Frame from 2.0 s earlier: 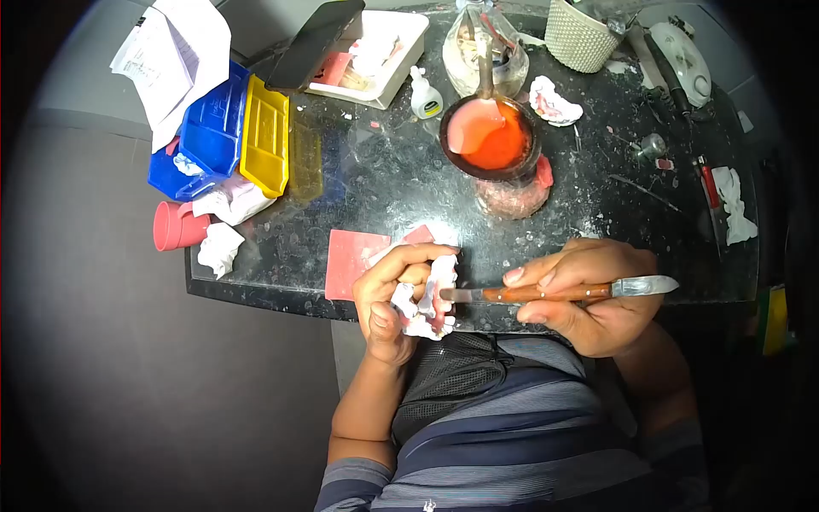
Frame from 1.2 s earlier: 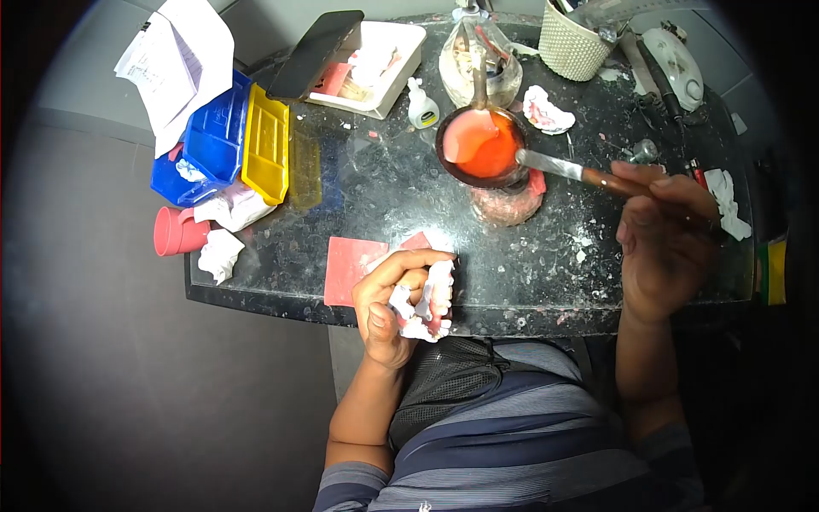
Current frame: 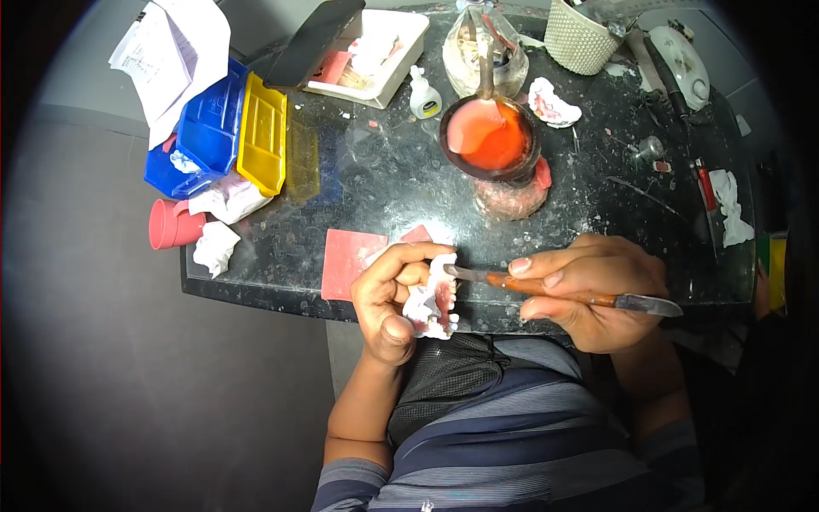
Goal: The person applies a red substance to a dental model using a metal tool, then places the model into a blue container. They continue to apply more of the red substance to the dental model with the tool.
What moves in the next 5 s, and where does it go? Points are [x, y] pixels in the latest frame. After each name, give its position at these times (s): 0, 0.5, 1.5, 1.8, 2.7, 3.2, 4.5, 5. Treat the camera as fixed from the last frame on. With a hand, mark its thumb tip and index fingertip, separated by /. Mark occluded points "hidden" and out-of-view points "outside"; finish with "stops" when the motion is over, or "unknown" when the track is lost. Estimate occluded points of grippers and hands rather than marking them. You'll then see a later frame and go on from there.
white plaster dental model with red wax: [434, 301] [433, 300] [431, 299] [433, 300] [431, 300] [427, 295] [396, 239] [412, 265]
wooden-handled wax knife: [563, 291] [561, 291] [580, 277] [603, 191] [565, 283] [587, 276] [687, 196] [692, 205]
right hand: [518, 316]/[547, 282] [510, 321]/[543, 278] [541, 309]/[572, 274] [607, 211]/[635, 184] [520, 308]/[548, 276] [550, 306]/[567, 268] [677, 216]/[667, 207] [685, 225]/[671, 212]

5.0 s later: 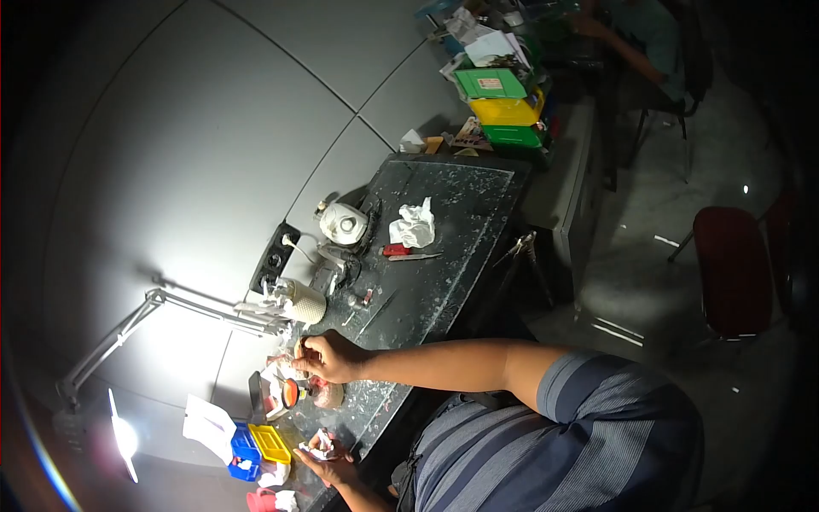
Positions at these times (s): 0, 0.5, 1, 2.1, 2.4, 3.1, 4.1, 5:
wooden-handled wax knife: [299, 351] [301, 361] [302, 352] [309, 410] [310, 410] [311, 410] [310, 408] [302, 369]
right hand: [293, 365]/[302, 360] [294, 361]/[299, 359] [296, 356]/[299, 359] [308, 413]/[305, 413] [309, 415]/[306, 415] [310, 417]/[307, 417] [309, 413]/[307, 413] [297, 372]/[297, 370]

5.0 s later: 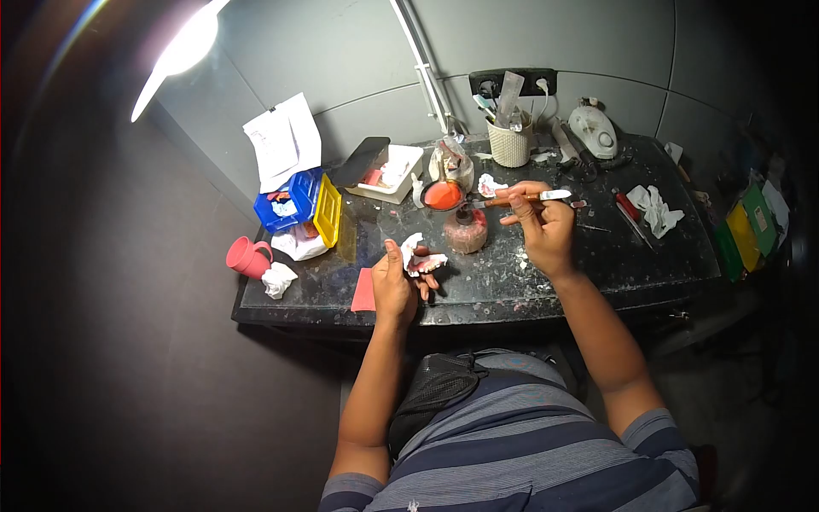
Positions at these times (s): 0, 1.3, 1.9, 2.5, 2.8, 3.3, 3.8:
white plaster dental model with red wax: [421, 259] [396, 245] [386, 242] [389, 242] [399, 247] stops
wooden-handled wax knife: [518, 198] [533, 188] [528, 184] [521, 185] stops
left hand: [385, 240]/[425, 250] [414, 249]/[399, 232] [396, 240]/[389, 236] [401, 247]/[393, 232] [414, 253]/[405, 240] [417, 254]/[407, 241] [412, 252]/[398, 235]

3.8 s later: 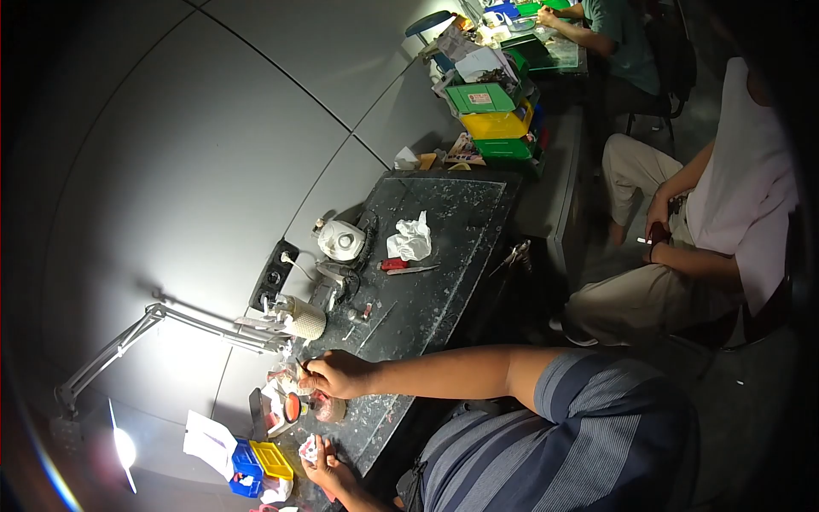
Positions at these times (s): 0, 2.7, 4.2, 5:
white plaster dental model with red wax: [310, 449] hidden [321, 433] [320, 441]
wooden-handled wax knife: [301, 369] hidden [361, 425] [367, 344]

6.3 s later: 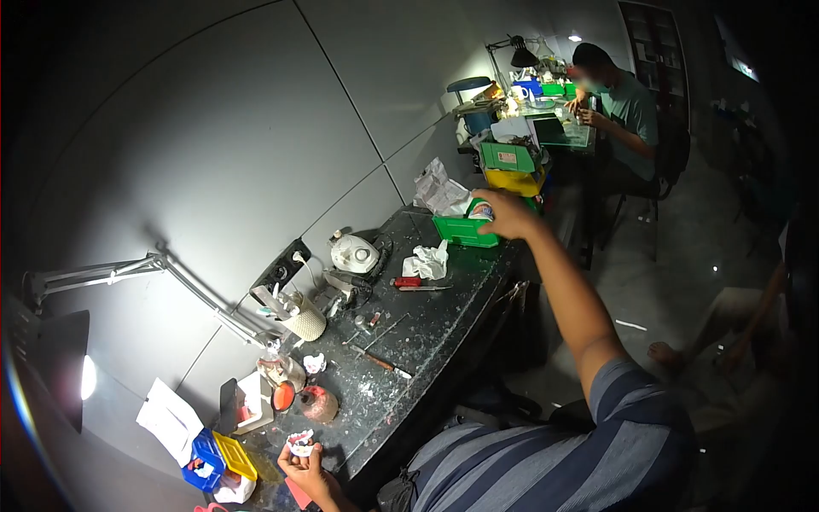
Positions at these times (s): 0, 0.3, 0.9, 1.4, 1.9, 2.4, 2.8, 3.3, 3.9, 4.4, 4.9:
denture casts on metal articulator: [481, 211] [481, 211] [477, 207] [477, 179] [462, 201] [485, 195] [521, 172] [525, 180] [538, 187] [543, 181] [505, 182]
left hand: [314, 445]/[289, 442] [313, 444]/[289, 443] [307, 445]/[286, 443] [305, 445]/[286, 443] [309, 445]/[287, 443] [309, 444]/[288, 442] [307, 444]/[287, 442] [304, 443]/[287, 441] [307, 431]/[287, 429] [305, 427]/[285, 424] [314, 445]/[289, 442]
right hand: [479, 235]/[469, 201] [504, 232]/[475, 204] [485, 223]/[470, 199] [481, 196]/[476, 154] [484, 225]/[484, 177] [490, 227]/[527, 175] [510, 207]/[562, 158] [509, 205]/[542, 161] [515, 209]/[548, 166] [525, 205]/[555, 159] [503, 203]/[508, 167]

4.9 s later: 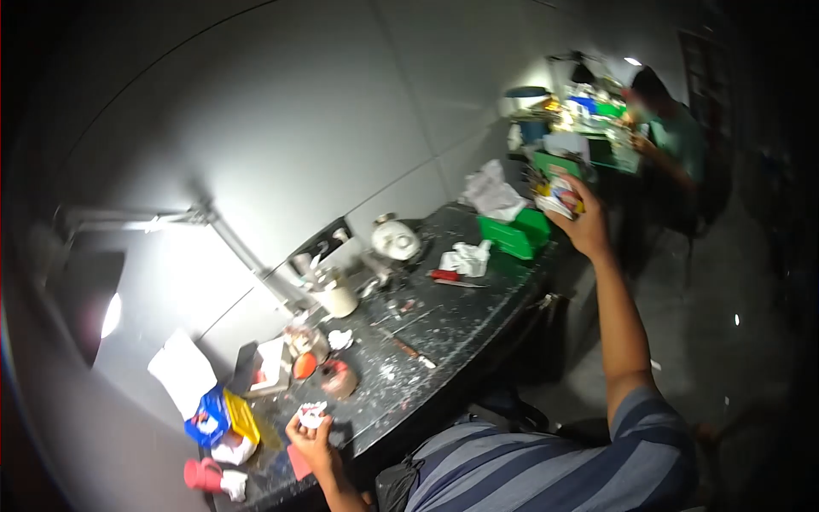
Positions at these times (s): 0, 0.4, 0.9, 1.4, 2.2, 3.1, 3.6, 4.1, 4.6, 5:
white plaster dental model with red wax: [312, 415] [313, 415] [312, 415] [312, 414] [312, 413] [311, 414] [310, 410] [270, 391] [284, 395] [293, 396]
wooden-handled wax knife: [407, 348] [407, 348] [407, 348] [407, 348] [407, 348] [407, 348] [407, 348] [392, 346] [331, 296] [329, 320]
denture casts on metal articulator: [555, 193] [521, 214] [525, 222] [526, 222] hidden hidden [519, 227] stops
left hand: [325, 418]/[301, 411] [328, 419]/[301, 412] [327, 417]/[301, 411] [327, 417]/[300, 411] [323, 416]/[300, 411] [324, 417]/[301, 412] [325, 414]/[299, 408] [290, 392]/[258, 380] [304, 400]/[271, 381] [313, 406]/[278, 382]
right hand: [550, 214]/[560, 179] [522, 226]/[526, 197] [532, 235]/[527, 209] [532, 241]/[523, 211] [508, 219]/[502, 202] [518, 195]/[505, 160] [427, 267]/[423, 257] [372, 337]/[365, 331] [329, 295]/[330, 301] [326, 328]/[323, 318]

